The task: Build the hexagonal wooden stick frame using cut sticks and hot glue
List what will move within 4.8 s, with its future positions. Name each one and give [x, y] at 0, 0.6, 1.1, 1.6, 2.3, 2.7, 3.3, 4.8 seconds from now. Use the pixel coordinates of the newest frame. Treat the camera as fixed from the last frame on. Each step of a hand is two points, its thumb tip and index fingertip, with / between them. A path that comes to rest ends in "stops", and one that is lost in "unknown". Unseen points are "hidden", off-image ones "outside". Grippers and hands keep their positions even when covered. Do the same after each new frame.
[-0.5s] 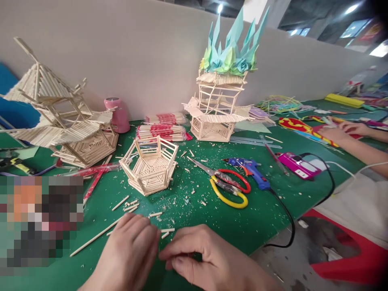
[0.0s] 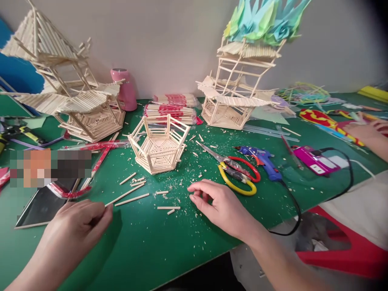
short cut wooden stick: [169, 208] [169, 208] [160, 197] [168, 179] [168, 167] stops
left hand: [111, 211]/[92, 231] [132, 202]/[131, 205] [153, 198]/[153, 194] [165, 170]/[163, 183] [173, 160]/[170, 166] [170, 158]/[168, 166] [169, 159]/[168, 167] [174, 163]/[172, 168]
right hand: [194, 195]/[190, 197] [170, 207]/[167, 206] [166, 196]/[165, 199] [177, 167]/[170, 167] [179, 168]/[179, 177] [181, 168]/[180, 173] [181, 169]/[180, 170] [176, 166]/[173, 172]

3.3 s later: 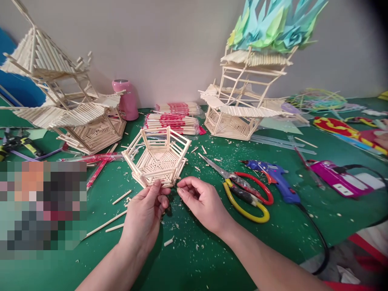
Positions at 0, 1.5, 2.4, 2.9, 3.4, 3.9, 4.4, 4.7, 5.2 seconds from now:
short cut wooden stick: [165, 186] [166, 186] [166, 185] [166, 185] [167, 185] [166, 186] [166, 186] [165, 186] [169, 208]
left hand: [165, 180]/[165, 188] [171, 184]/[170, 188] [171, 177]/[167, 185] [173, 177]/[166, 185] [175, 176]/[166, 185] [174, 175]/[166, 185] [170, 176]/[164, 185] [171, 176]/[164, 185] [182, 203]/[178, 204]
right hand: [180, 190]/[178, 191] [174, 185]/[171, 192] [182, 186]/[180, 196] [182, 187]/[180, 198] [181, 188]/[180, 198] [182, 188]/[180, 198] [182, 189]/[180, 199] [181, 188]/[180, 200] [186, 203]/[180, 206]

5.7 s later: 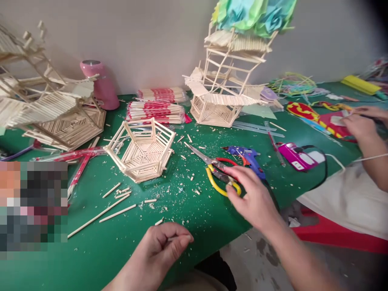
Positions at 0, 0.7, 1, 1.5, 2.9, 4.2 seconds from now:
scissors with red and yellow handles: [218, 171] [220, 176] [219, 174] [227, 194] [191, 219] [189, 215]
short cut wooden stick: [178, 238] [163, 195] [162, 194] [160, 194] [149, 197] [148, 196]
left hand: [193, 234]/[194, 243] [163, 195]/[171, 202] [160, 192]/[170, 200] [157, 195]/[168, 200] [150, 201]/[158, 197] [148, 201]/[155, 194]
right hand: [229, 186]/[222, 170] [234, 185]/[228, 174] [232, 185]/[225, 173] [215, 203]/[218, 184] [186, 236]/[194, 211] [187, 231]/[187, 206]

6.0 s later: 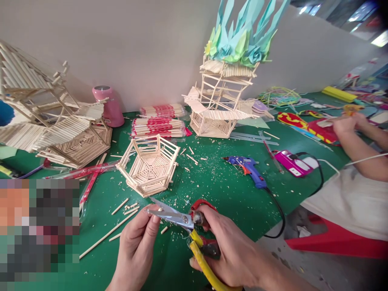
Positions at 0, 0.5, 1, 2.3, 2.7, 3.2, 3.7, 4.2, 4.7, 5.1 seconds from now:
scissors with red and yellow handles: [198, 233] [198, 233] [198, 233] [200, 240] stops
short cut wooden stick: [159, 210] [159, 210] [160, 210] [164, 215] [165, 218] [166, 217] [165, 215] [163, 216] [166, 214] [166, 220]
left hand: [160, 216]/[167, 209] [158, 216]/[165, 209] [160, 217]/[166, 210] [164, 220]/[168, 230] [163, 221]/[165, 229] [162, 219]/[166, 227] [165, 220]/[169, 225] [164, 220]/[169, 229] [167, 218]/[171, 223] [163, 222]/[168, 229]
right hand: [195, 259]/[195, 225] [195, 260]/[193, 221] [197, 259]/[195, 224] [202, 259]/[202, 245] [203, 260]/[202, 239] [200, 256]/[202, 237] [199, 259]/[203, 238] [202, 260]/[201, 243] [203, 253]/[204, 240] [200, 266]/[203, 236]

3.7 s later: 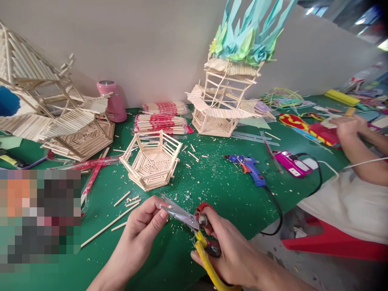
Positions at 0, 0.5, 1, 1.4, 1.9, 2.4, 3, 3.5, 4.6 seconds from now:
scissors with red and yellow handles: [200, 230] [201, 233] [203, 232] [202, 230] [211, 225] [204, 231] [204, 232] [203, 236] [209, 230]
short cut wooden stick: [167, 206] [165, 207] [168, 205] [168, 210] [171, 215] [165, 210] stops
left hand: [167, 211]/[170, 216] [167, 211]/[171, 219] [170, 209]/[173, 215] [165, 211]/[170, 219] [167, 214]/[168, 226] [161, 213]/[164, 214] [162, 215]/[163, 214] [162, 213]/[165, 214] [163, 212]/[169, 212]
right hand: [199, 250]/[202, 230] [201, 250]/[200, 235] [202, 245]/[204, 232] [200, 256]/[203, 228] [201, 238]/[211, 227] [203, 252]/[204, 224] [202, 254]/[204, 225] [200, 248]/[208, 234] [204, 244]/[210, 225]

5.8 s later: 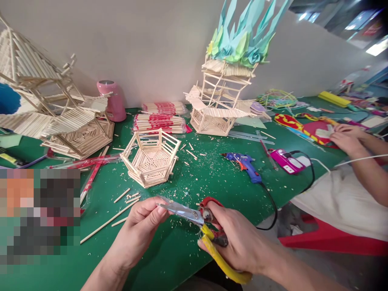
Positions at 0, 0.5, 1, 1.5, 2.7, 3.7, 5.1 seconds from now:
hexagonal wooden stick frame: [150, 158] [150, 158] [150, 158] [150, 158] [154, 159] [157, 150] [158, 146]
scissors with red and yellow handles: [206, 226] [226, 201] [227, 185] [229, 190] stops
short cut wooden stick: [167, 205] [174, 205] [183, 209] [162, 210] [171, 157] [156, 149] [174, 135]
left hand: [167, 208]/[172, 213] [175, 208]/[180, 208] [183, 214]/[190, 210] [165, 214]/[165, 207] [151, 167]/[148, 176] [154, 149]/[150, 163] [153, 148]/[149, 158]
right hand: [200, 239]/[210, 227] [220, 207]/[225, 198] [223, 189]/[221, 180] [167, 214]/[164, 215] [177, 157]/[171, 155] [166, 145]/[165, 152] [175, 128]/[173, 135]

